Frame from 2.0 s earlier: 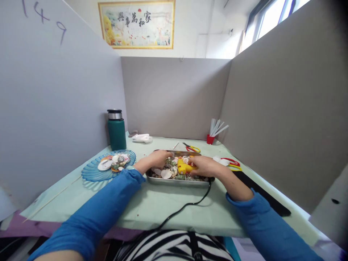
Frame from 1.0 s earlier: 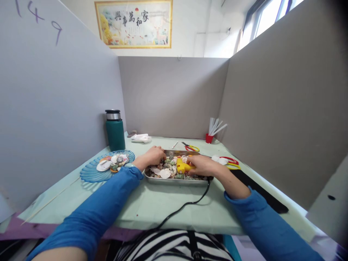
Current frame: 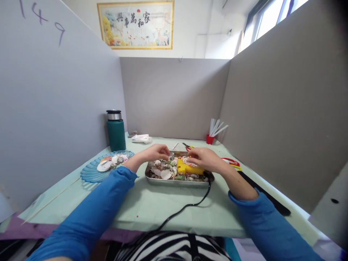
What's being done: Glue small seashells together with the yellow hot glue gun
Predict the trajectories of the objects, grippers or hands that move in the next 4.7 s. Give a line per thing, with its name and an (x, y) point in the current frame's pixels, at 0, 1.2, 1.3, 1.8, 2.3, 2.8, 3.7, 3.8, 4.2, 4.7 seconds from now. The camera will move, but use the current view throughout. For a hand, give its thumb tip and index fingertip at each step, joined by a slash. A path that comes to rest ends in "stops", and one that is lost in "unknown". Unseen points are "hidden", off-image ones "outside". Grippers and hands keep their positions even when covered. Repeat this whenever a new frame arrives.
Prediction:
left hand: (168, 158)/(169, 155) (165, 162)/(167, 161) (160, 161)/(163, 160) (158, 162)/(158, 164) (154, 166)/(160, 165) (161, 160)/(162, 160) (174, 154)/(174, 159) (175, 159)/(175, 159) stops
right hand: (188, 160)/(190, 161) (179, 159)/(180, 161) (179, 159)/(180, 161) (179, 160)/(180, 162) (179, 161)/(180, 162) (180, 161)/(180, 162) (181, 159)/(179, 160) stops

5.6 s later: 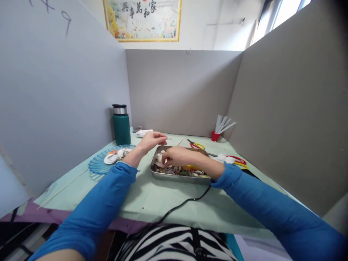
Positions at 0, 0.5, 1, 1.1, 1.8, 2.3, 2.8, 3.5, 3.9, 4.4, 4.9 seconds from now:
yellow hot glue gun: (190, 167) (190, 167) (190, 167) (190, 167) (190, 167) (190, 167) (190, 167) (190, 167) (190, 167) (193, 165) (203, 130)
small pale seashell: (167, 138) (169, 141) (167, 140) (167, 139) (166, 146) (178, 151) (177, 148) (177, 149) (177, 148) (172, 147) (171, 145)
left hand: (168, 138)/(167, 139) (168, 143)/(169, 143) (166, 141)/(167, 142) (166, 139)/(166, 140) (165, 147)/(166, 147) (178, 156)/(177, 153) (177, 152)/(176, 152) (178, 151)/(177, 150) (179, 151)/(178, 149) (173, 147)/(171, 148) (172, 147)/(170, 147)
right hand: (166, 164)/(163, 165) (172, 166)/(172, 165) (167, 161)/(165, 161) (162, 165)/(157, 166) (176, 153)/(177, 155) (180, 149)/(182, 152) (183, 147)/(181, 149) (182, 149)/(180, 151) (182, 149)/(182, 152) (193, 165)/(193, 160) (205, 136)/(199, 138)

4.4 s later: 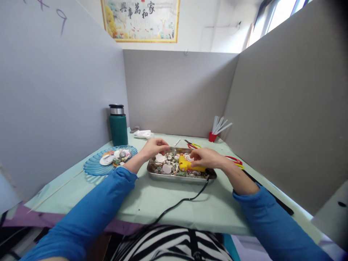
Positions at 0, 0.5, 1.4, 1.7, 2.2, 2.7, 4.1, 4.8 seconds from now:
yellow hot glue gun: (189, 165) (198, 131) (191, 140) (191, 140) (192, 139) (193, 139) (185, 148) (187, 146)
small pale seashell: (169, 147) (168, 146) (166, 139) stops
left hand: (170, 148)/(168, 148) (169, 147)/(167, 147) (164, 140)/(165, 140) (164, 140)/(166, 140) (165, 140)/(166, 140) (166, 140)/(166, 140) stops
right hand: (190, 165)/(190, 161) (201, 137)/(196, 138) (188, 147)/(189, 153) (188, 148)/(187, 151) (188, 147)/(189, 152) (189, 147)/(189, 151) (187, 155)/(183, 148) (186, 153)/(186, 149)

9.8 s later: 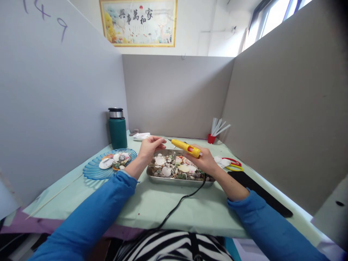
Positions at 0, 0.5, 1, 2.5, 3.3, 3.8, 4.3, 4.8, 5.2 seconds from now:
yellow hot glue gun: (187, 148) (187, 148) (186, 150) (183, 154) (182, 154) (184, 154) (188, 168) stops
right hand: (186, 155)/(186, 153) (186, 154)/(188, 153) (185, 156)/(185, 152) (192, 158)/(184, 152) (190, 158)/(184, 152) (192, 159)/(185, 153) (190, 166)/(190, 164) (172, 160)/(167, 160) (169, 155)/(167, 152)

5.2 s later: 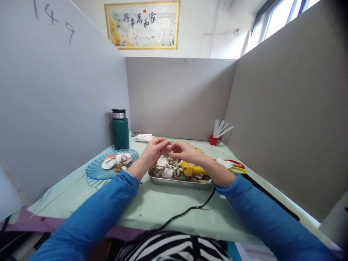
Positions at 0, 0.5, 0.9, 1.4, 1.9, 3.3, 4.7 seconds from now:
small pale seashell: (169, 143) (170, 143) (172, 146) (173, 147) (173, 148) (174, 148) (176, 146)
small grey-green seashell: (169, 150) (180, 146) (179, 146) (177, 149) (176, 150) (176, 150) (178, 148)
left hand: (168, 141)/(166, 142) (170, 141)/(167, 141) (172, 144)/(170, 144) (174, 147)/(172, 147) (175, 147)/(171, 148) (176, 148)/(172, 148) (177, 150)/(176, 143)
right hand: (171, 156)/(170, 153) (180, 147)/(179, 141) (180, 146)/(178, 143) (177, 152)/(177, 148) (177, 153)/(176, 149) (177, 154)/(176, 150) (178, 150)/(179, 146)

